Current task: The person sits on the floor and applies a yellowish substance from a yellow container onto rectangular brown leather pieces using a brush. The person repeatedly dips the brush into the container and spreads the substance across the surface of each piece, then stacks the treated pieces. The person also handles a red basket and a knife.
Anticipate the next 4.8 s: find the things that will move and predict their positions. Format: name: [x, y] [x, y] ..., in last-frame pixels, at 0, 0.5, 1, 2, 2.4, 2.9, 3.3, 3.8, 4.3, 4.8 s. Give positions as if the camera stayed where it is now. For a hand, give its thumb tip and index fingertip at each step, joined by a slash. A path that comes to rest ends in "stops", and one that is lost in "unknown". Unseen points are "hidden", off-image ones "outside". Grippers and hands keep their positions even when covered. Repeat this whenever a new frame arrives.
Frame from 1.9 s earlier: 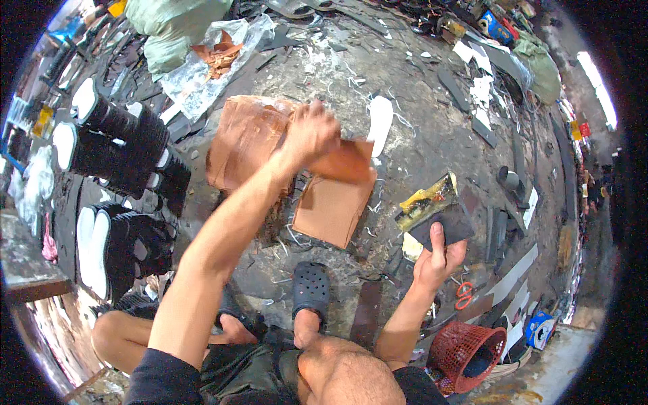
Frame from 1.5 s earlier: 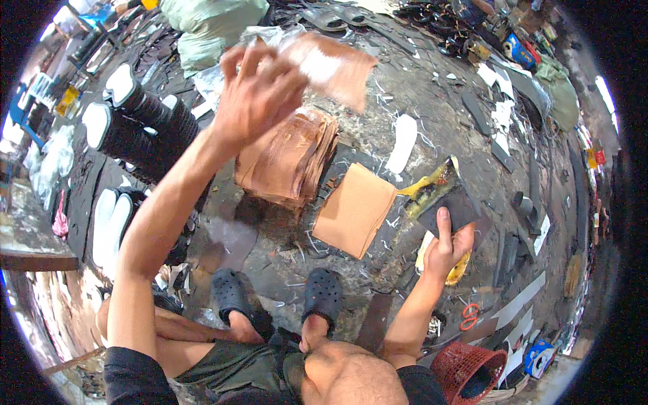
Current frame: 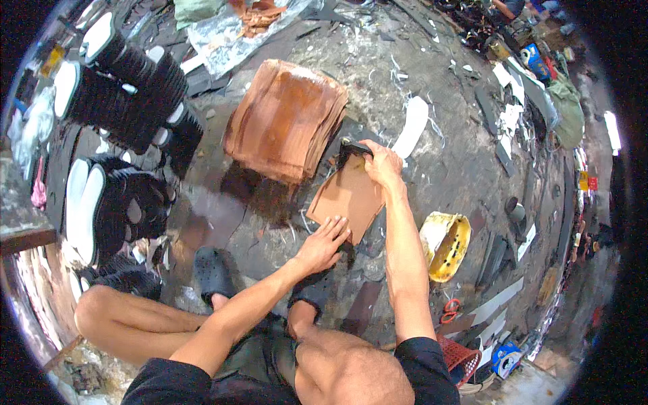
flat black glue brush: [353, 153] [326, 222] [383, 178] [339, 234] [472, 235] [464, 240] [461, 246] [463, 238] [404, 172] [295, 176]
brown leather sheet: [348, 197] [348, 197] [348, 197] [348, 197] [348, 197] [368, 192] [384, 188] [398, 78] [290, 118] [290, 118]
left hand: [344, 256]/[352, 230] [348, 288]/[354, 277] [351, 263]/[361, 235] [295, 220]/[296, 208] [340, 216]/[349, 209] [342, 224]/[359, 217] [356, 199]/[371, 190] [348, 77]/[375, 64] [314, 238]/[331, 217] [340, 254]/[343, 235]
right hand: [370, 162]/[366, 148] [338, 226]/[332, 214] [382, 187]/[376, 171] [353, 245]/[346, 231] [469, 244]/[478, 233] [459, 250]/[471, 242] [456, 254]/[469, 246] [460, 247]/[472, 239] [402, 189]/[408, 169] [313, 196]/[291, 183]

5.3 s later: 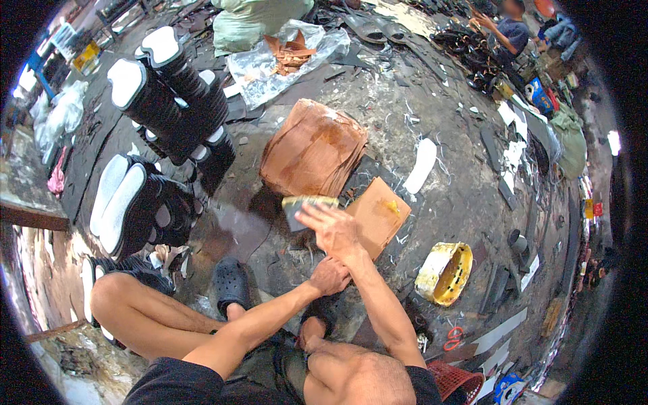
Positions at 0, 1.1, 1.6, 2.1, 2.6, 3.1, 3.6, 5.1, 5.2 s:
flat black glue brush: [307, 211] [372, 177] [338, 232] [416, 208] [383, 201] [358, 237] [418, 207] [458, 260] [454, 258]
left hand: [349, 276]/[352, 266] [350, 275]/[350, 247] [347, 291]/[357, 270] [349, 287]/[358, 268] [357, 292]/[367, 264] [343, 272]/[346, 258] [327, 244]/[326, 231] [352, 248]/[357, 239] [350, 248]/[353, 237]
right hand: [320, 225]/[302, 212] [381, 184]/[380, 172] [348, 236]/[340, 226] [414, 212]/[416, 203] [397, 209]/[392, 196] [370, 247]/[362, 235] [414, 213]/[419, 204] [454, 263]/[462, 257] [452, 263]/[461, 256]

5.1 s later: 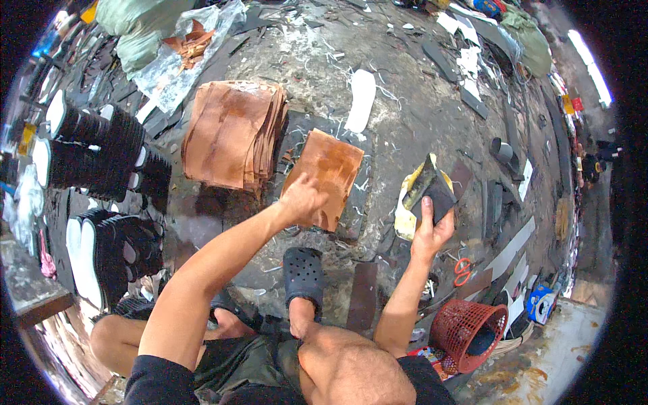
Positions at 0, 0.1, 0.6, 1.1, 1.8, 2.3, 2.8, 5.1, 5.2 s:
flat black glue brush: [429, 191] [423, 190] [431, 193] [462, 200] [455, 248] [481, 183] [324, 137] [442, 170] [418, 160]
brown leather sheet: [326, 176] [323, 177] [274, 24] [223, 133] stops
left hand: [313, 211]/[314, 199] [310, 211]/[310, 199] [224, 58]/[230, 41] [286, 235]/[283, 208] [307, 233]/[308, 203] [323, 239]/[307, 205] [326, 244]/[312, 210] [320, 249]/[322, 226] [320, 248]/[323, 225]
right hand: [425, 197]/[434, 187] [422, 197]/[431, 187] [428, 200]/[441, 188] [455, 208]/[470, 206] [460, 254]/[470, 240] [479, 189]/[492, 170] [322, 148]/[328, 132] [449, 183]/[458, 167] [427, 171]/[436, 154]

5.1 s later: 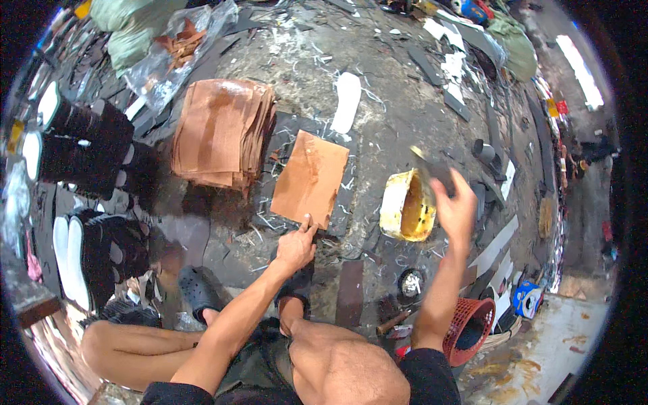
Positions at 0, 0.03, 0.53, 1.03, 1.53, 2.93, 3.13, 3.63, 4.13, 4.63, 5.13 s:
flat black glue brush: [433, 170] [410, 161] [309, 158] [310, 180] [330, 192] [372, 138] [342, 145] [413, 147] [443, 213] [434, 244] [424, 238]
brown leather sheet: [310, 179] [310, 179] [310, 179] [310, 179] [310, 179] [316, 180] [314, 182] [318, 169] [222, 121] [226, 125] [226, 125]
left hand: [313, 246]/[316, 224] [313, 246]/[316, 224] [315, 247]/[317, 224] [318, 253]/[319, 229] [308, 266]/[309, 251] [294, 207]/[281, 196] [291, 210]/[277, 199] [299, 179]/[289, 167] [196, 154]/[185, 144] [188, 193]/[173, 184] [120, 208]/[124, 170]
right hand: [439, 183]/[448, 168] [419, 171]/[427, 155] [327, 161]/[314, 153] [326, 185]/[314, 178] [337, 204]/[335, 190] [371, 147]/[374, 131] [353, 151]/[348, 139] [401, 157]/[409, 154] [442, 218]/[454, 211] [440, 242]/[440, 244] [437, 222]/[454, 228]

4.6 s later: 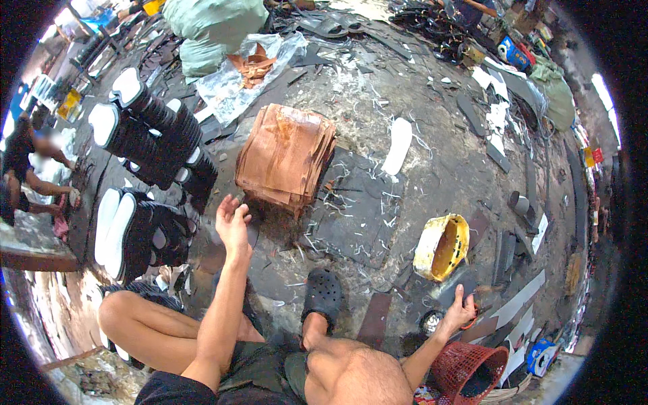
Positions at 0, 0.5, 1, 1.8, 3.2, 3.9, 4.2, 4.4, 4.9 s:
thick stack of brown leather sheets: [287, 159] [287, 159] [287, 159] [287, 159] [301, 149] [302, 140] [349, 178] [362, 193] [362, 198]
red plastic basket: [470, 373] [470, 373] [470, 373] [470, 373] [470, 373] [470, 373] [470, 373] [470, 373] [491, 378]
left hand: [242, 203]/[229, 192] [191, 195]/[203, 165] [239, 233]/[234, 222] [224, 217]/[221, 214] [245, 161]/[269, 161] [258, 139]/[284, 138] [385, 218]/[372, 179] [378, 260]/[383, 223] [266, 225]/[271, 204]
right hand: [463, 287]/[463, 289] [462, 266]/[477, 274] [319, 116]/[320, 97] [396, 123]/[400, 108] [292, 152]/[306, 148] [293, 180]/[333, 159] [389, 222]/[376, 214] [391, 268]/[386, 265] [498, 388]/[508, 382]

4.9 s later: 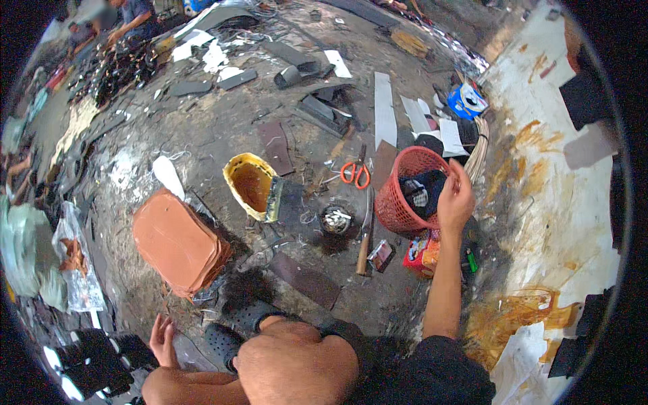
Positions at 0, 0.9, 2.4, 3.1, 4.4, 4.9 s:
red plastic basket: [415, 190] [416, 193] [157, 312] [359, 50] [391, 200] hidden
dark cloth with white print: [423, 192] [467, 137] [414, 229] hidden hidden hidden
bunch of small gray cut pieces: hidden [401, 202] [170, 319] stops
left hand: [170, 327]/[159, 314] [157, 332]/[143, 317] [148, 350]/[150, 341] [130, 298]/[134, 296] [172, 341]/[154, 333] [156, 344]/[150, 346]
right hand: [444, 178]/[445, 164] [484, 158]/[495, 142] [201, 312]/[201, 316] [374, 131]/[381, 123] [174, 173]/[177, 153] [137, 308]/[129, 302]

